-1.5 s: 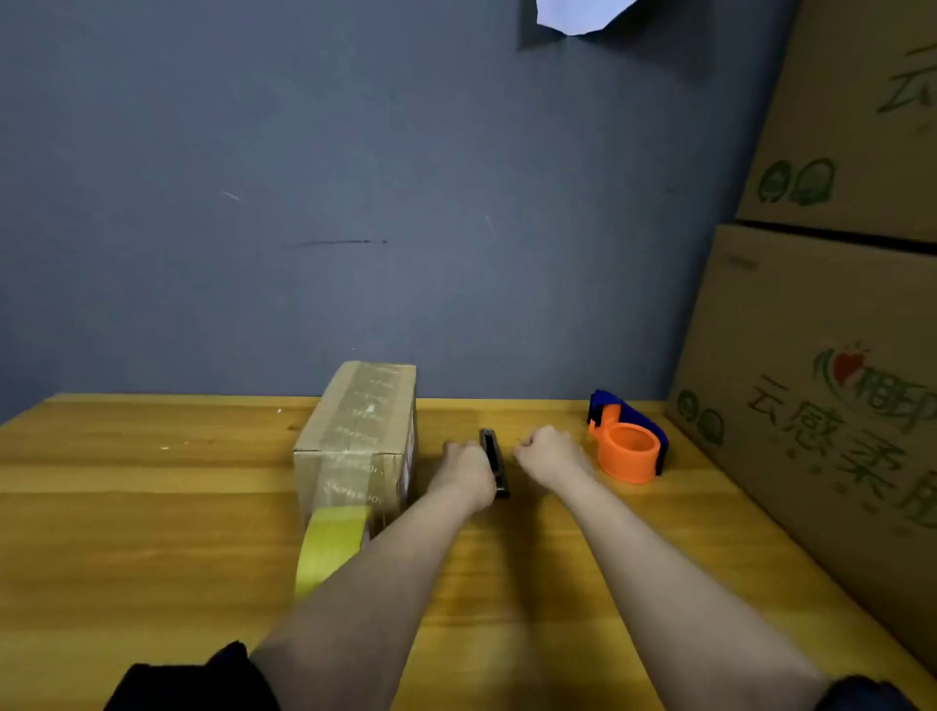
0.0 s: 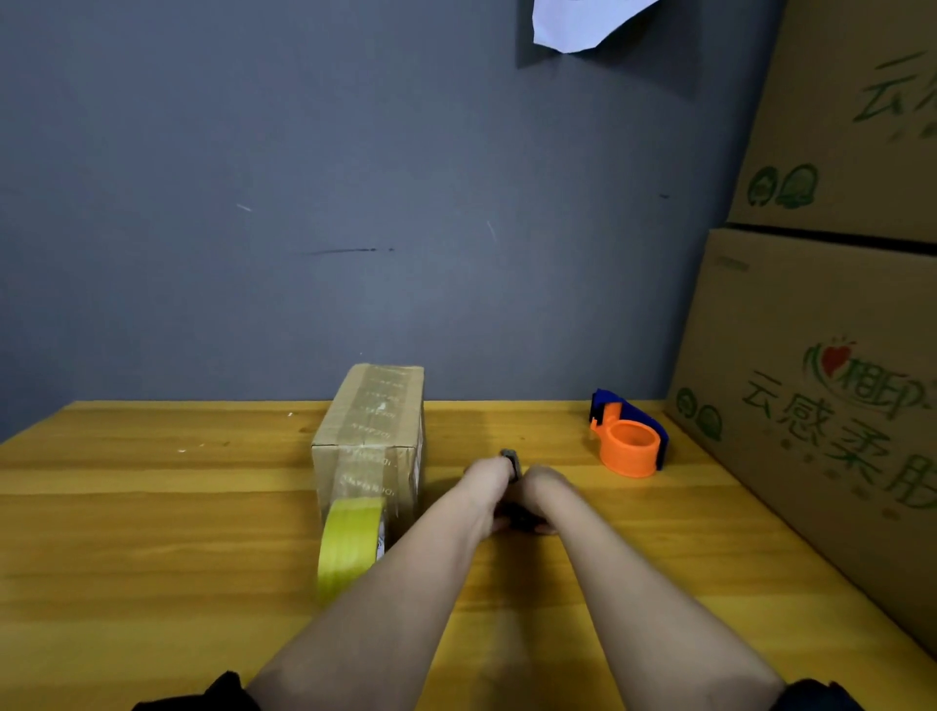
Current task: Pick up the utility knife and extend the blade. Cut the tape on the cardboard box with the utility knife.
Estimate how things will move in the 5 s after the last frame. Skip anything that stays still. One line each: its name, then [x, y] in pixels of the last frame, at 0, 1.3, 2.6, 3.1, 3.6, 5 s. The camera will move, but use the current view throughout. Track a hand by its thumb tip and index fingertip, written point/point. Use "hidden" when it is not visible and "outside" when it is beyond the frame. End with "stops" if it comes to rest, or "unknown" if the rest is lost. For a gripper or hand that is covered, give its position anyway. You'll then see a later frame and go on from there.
black and silver utility knife: [514, 484] [479, 479] [492, 485] [501, 474] [492, 463] [428, 474]
yellowish packing tape roll: [351, 547] [351, 547] [351, 547] [351, 547] [351, 547] [343, 567]
left hand: [511, 476]/[517, 479] [471, 484]/[489, 469] [486, 493]/[496, 472] [499, 499]/[507, 471] [468, 494]/[480, 475] [366, 521]/[339, 419]
right hand: [495, 497]/[513, 506] [478, 507]/[462, 499] [484, 492]/[477, 509] [505, 482]/[488, 513] [485, 472]/[471, 474] [430, 481]/[410, 480]

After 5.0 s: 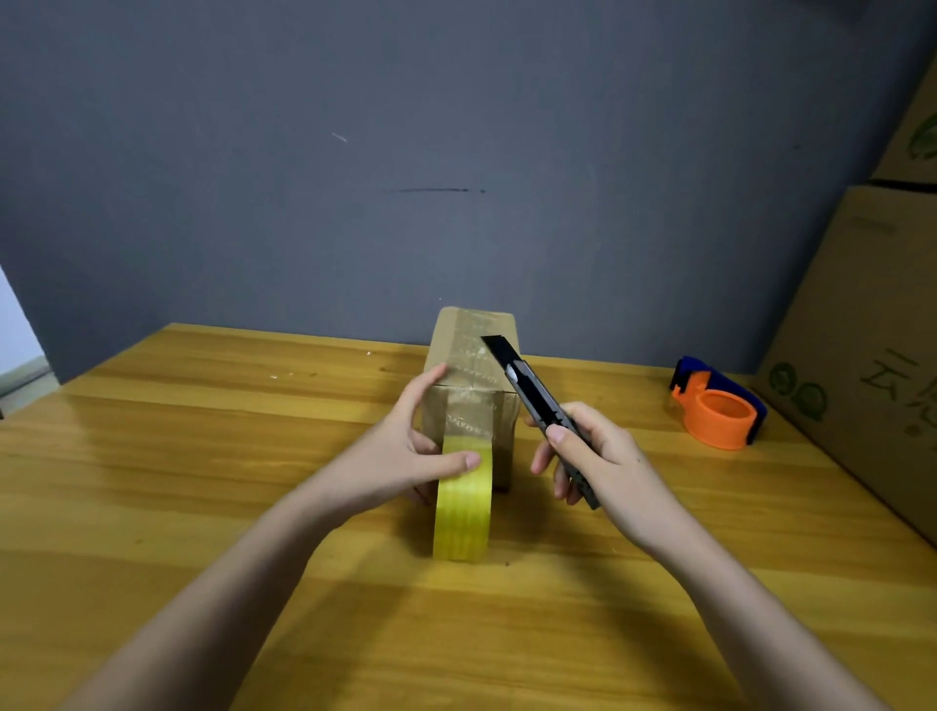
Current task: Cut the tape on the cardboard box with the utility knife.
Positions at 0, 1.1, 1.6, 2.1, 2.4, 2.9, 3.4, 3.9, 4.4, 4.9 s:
black and silver utility knife: [546, 419] [509, 434] [506, 433] [528, 432] [547, 438] [568, 436] [648, 446] [694, 494] [699, 524] [714, 567]
yellowish packing tape roll: [463, 498] [461, 500] [462, 498] [465, 496] [461, 495] [461, 507] [558, 526] [601, 497] [601, 499] [598, 523]
left hand: [480, 458]/[452, 357] [476, 461]/[446, 359] [480, 459]/[446, 359] [484, 462]/[448, 358] [482, 456]/[439, 352] [486, 485]/[432, 383] [585, 509]/[568, 443] [644, 571]/[655, 515] [647, 561]/[663, 515] [624, 518]/[615, 490]
right hand: [546, 426]/[524, 423] [551, 464]/[549, 442] [598, 466]/[564, 446] [616, 478]/[577, 439] [581, 466]/[580, 451] [570, 447]/[567, 438] [635, 453]/[629, 461] [687, 499]/[689, 483] [699, 529]/[707, 523] [681, 494]/[701, 480]

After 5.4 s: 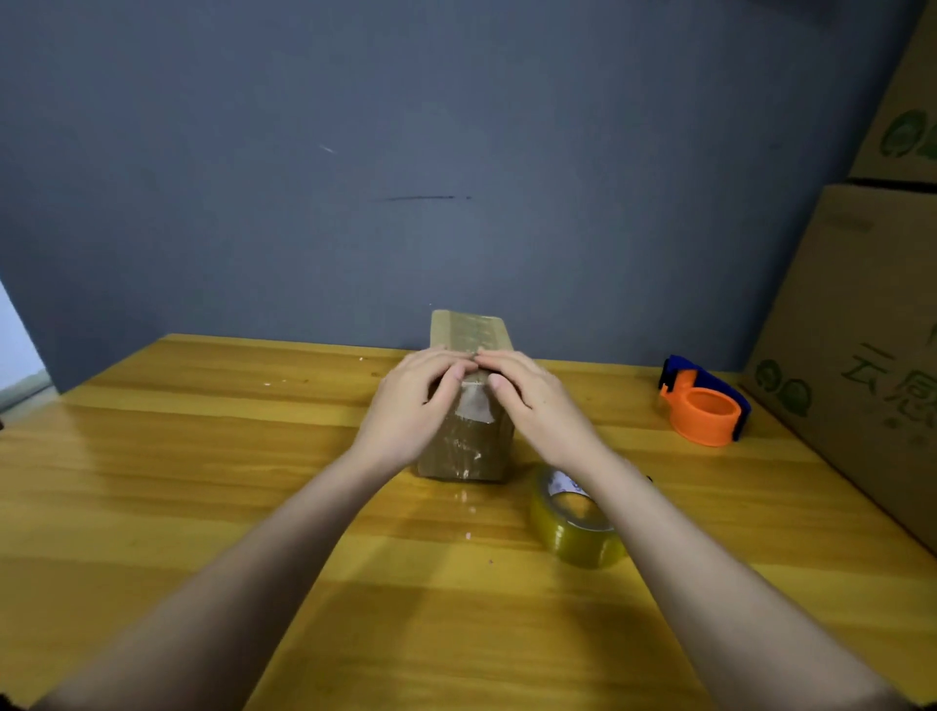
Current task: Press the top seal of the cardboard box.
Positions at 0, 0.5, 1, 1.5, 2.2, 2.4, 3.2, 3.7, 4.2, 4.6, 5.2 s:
black and silver utility knife: [671, 532] [654, 503] stops
left hand: [461, 364]/[480, 363] [477, 386]/[469, 376] [470, 400]/[468, 375] [458, 407]/[466, 372] [455, 418]/[465, 372] [470, 395]/[468, 378] [467, 426]/[465, 375] [459, 394]/[466, 372] [457, 407]/[464, 371] [451, 395]/[464, 370] [454, 410]/[459, 362]
right hand: [490, 373]/[473, 356] [469, 374]/[465, 371] [467, 393]/[466, 366] [462, 424]/[466, 370] [459, 430]/[465, 368] [477, 390]/[467, 363] [471, 423]/[468, 365] [466, 407]/[468, 365] [461, 401]/[466, 366] [462, 397]/[467, 366] [471, 417]/[470, 352]

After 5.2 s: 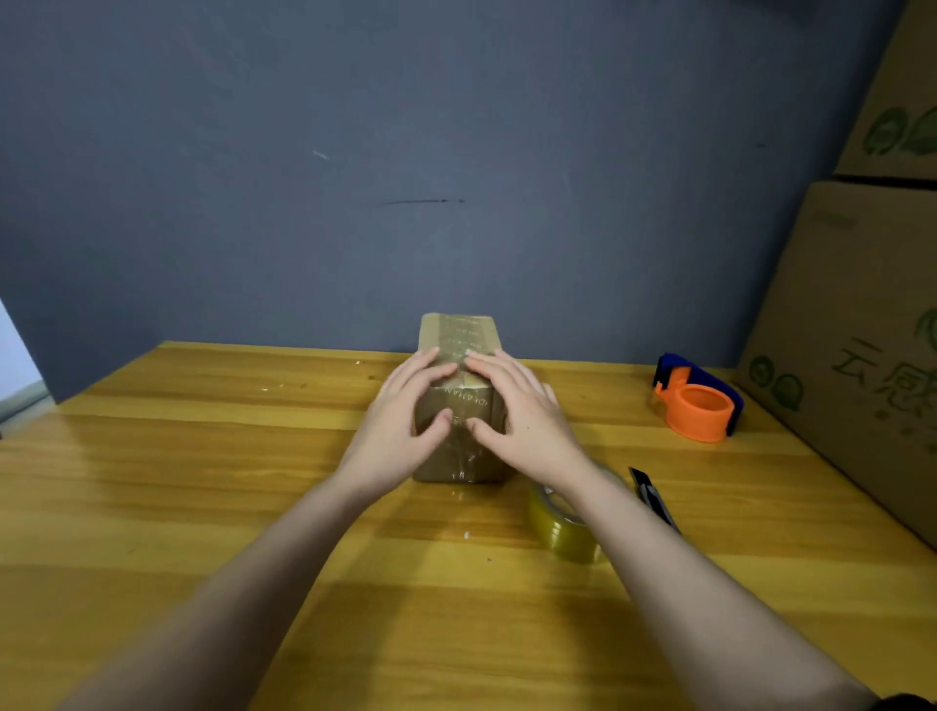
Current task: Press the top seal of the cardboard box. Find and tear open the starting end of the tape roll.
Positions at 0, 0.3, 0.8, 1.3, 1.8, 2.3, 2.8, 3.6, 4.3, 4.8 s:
yellowish packing tape roll: [572, 516] [572, 516] [583, 509] [572, 460] [561, 467] [544, 471] [542, 466] [545, 462] [560, 474] [575, 479]
left hand: [450, 410]/[454, 362] [486, 401]/[486, 376] [611, 555]/[596, 503] [594, 482]/[577, 466] [568, 466]/[577, 455] [528, 437]/[550, 458] [524, 434]/[539, 418] [537, 449]/[572, 452] [545, 473]/[578, 458] [569, 484]/[597, 464]
right hand: [467, 417]/[465, 353] [508, 408]/[504, 353] [604, 433]/[579, 429] [589, 455]/[588, 414] [558, 492]/[578, 410] [543, 491]/[554, 429] [549, 481]/[541, 471] [532, 492]/[545, 434] [554, 497]/[556, 436] [582, 466]/[570, 424]

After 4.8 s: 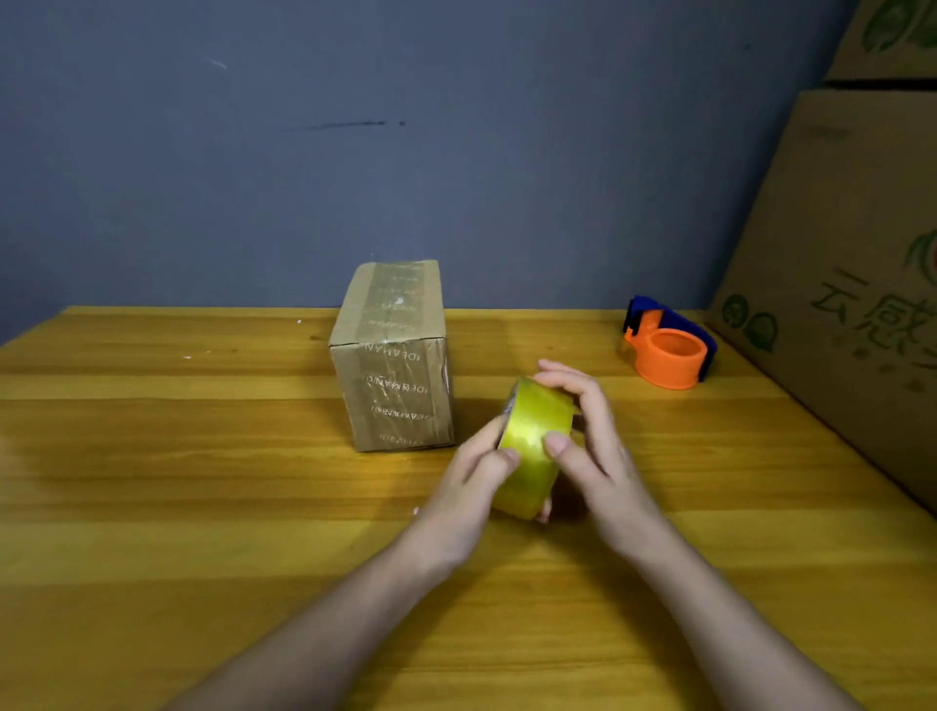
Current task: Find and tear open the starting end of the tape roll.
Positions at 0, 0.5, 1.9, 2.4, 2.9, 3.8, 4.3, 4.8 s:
yellowish packing tape roll: [533, 446] [531, 447] [529, 433] [519, 428] [528, 432] [518, 406] [511, 414] [521, 415]
left hand: [522, 455]/[557, 427] [517, 443]/[557, 431] [514, 448]/[561, 424] [498, 415]/[549, 414] [520, 445]/[557, 425] [510, 454]/[542, 397] [498, 411]/[539, 386] [508, 414]/[546, 402]
right hand: [538, 432]/[525, 383] [538, 431]/[536, 371] [515, 453]/[552, 351] [494, 489]/[526, 366] [506, 462]/[560, 350] [501, 461]/[559, 337] [498, 482]/[539, 351] [511, 456]/[558, 344]

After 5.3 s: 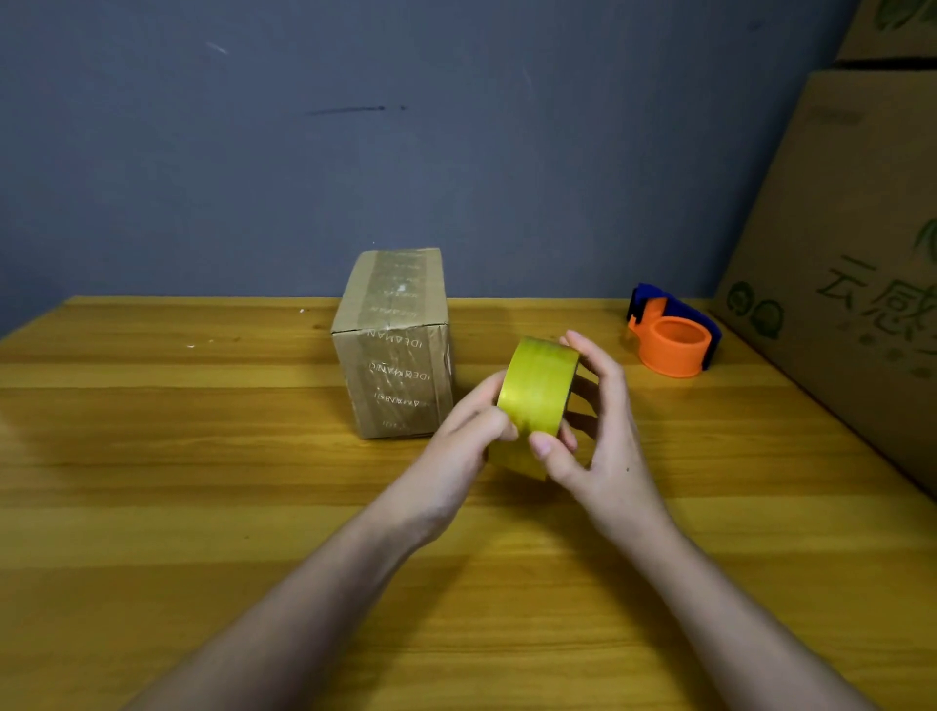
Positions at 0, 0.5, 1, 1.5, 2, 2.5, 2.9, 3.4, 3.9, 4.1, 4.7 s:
yellowish packing tape roll: [534, 405] [529, 409] [519, 408] [515, 410] [527, 418] [541, 419] [540, 428] [524, 422] [543, 427] [540, 422] [540, 411]
left hand: [521, 428]/[561, 390] [516, 404]/[552, 389] [500, 391]/[543, 389] [491, 395]/[535, 377] [515, 416]/[553, 385] [524, 437]/[571, 404] [527, 444]/[568, 419] [504, 409]/[544, 383] [533, 444]/[576, 411] [525, 430]/[568, 411] [522, 405]/[553, 393]
right hand: [525, 431]/[564, 331] [520, 437]/[564, 335] [499, 469]/[527, 354] [500, 474]/[507, 377] [525, 424]/[555, 349] [565, 393]/[558, 370] [578, 368]/[518, 414] [523, 439]/[550, 346] [567, 382]/[551, 384] [566, 387]/[552, 376] [536, 413]/[573, 344]

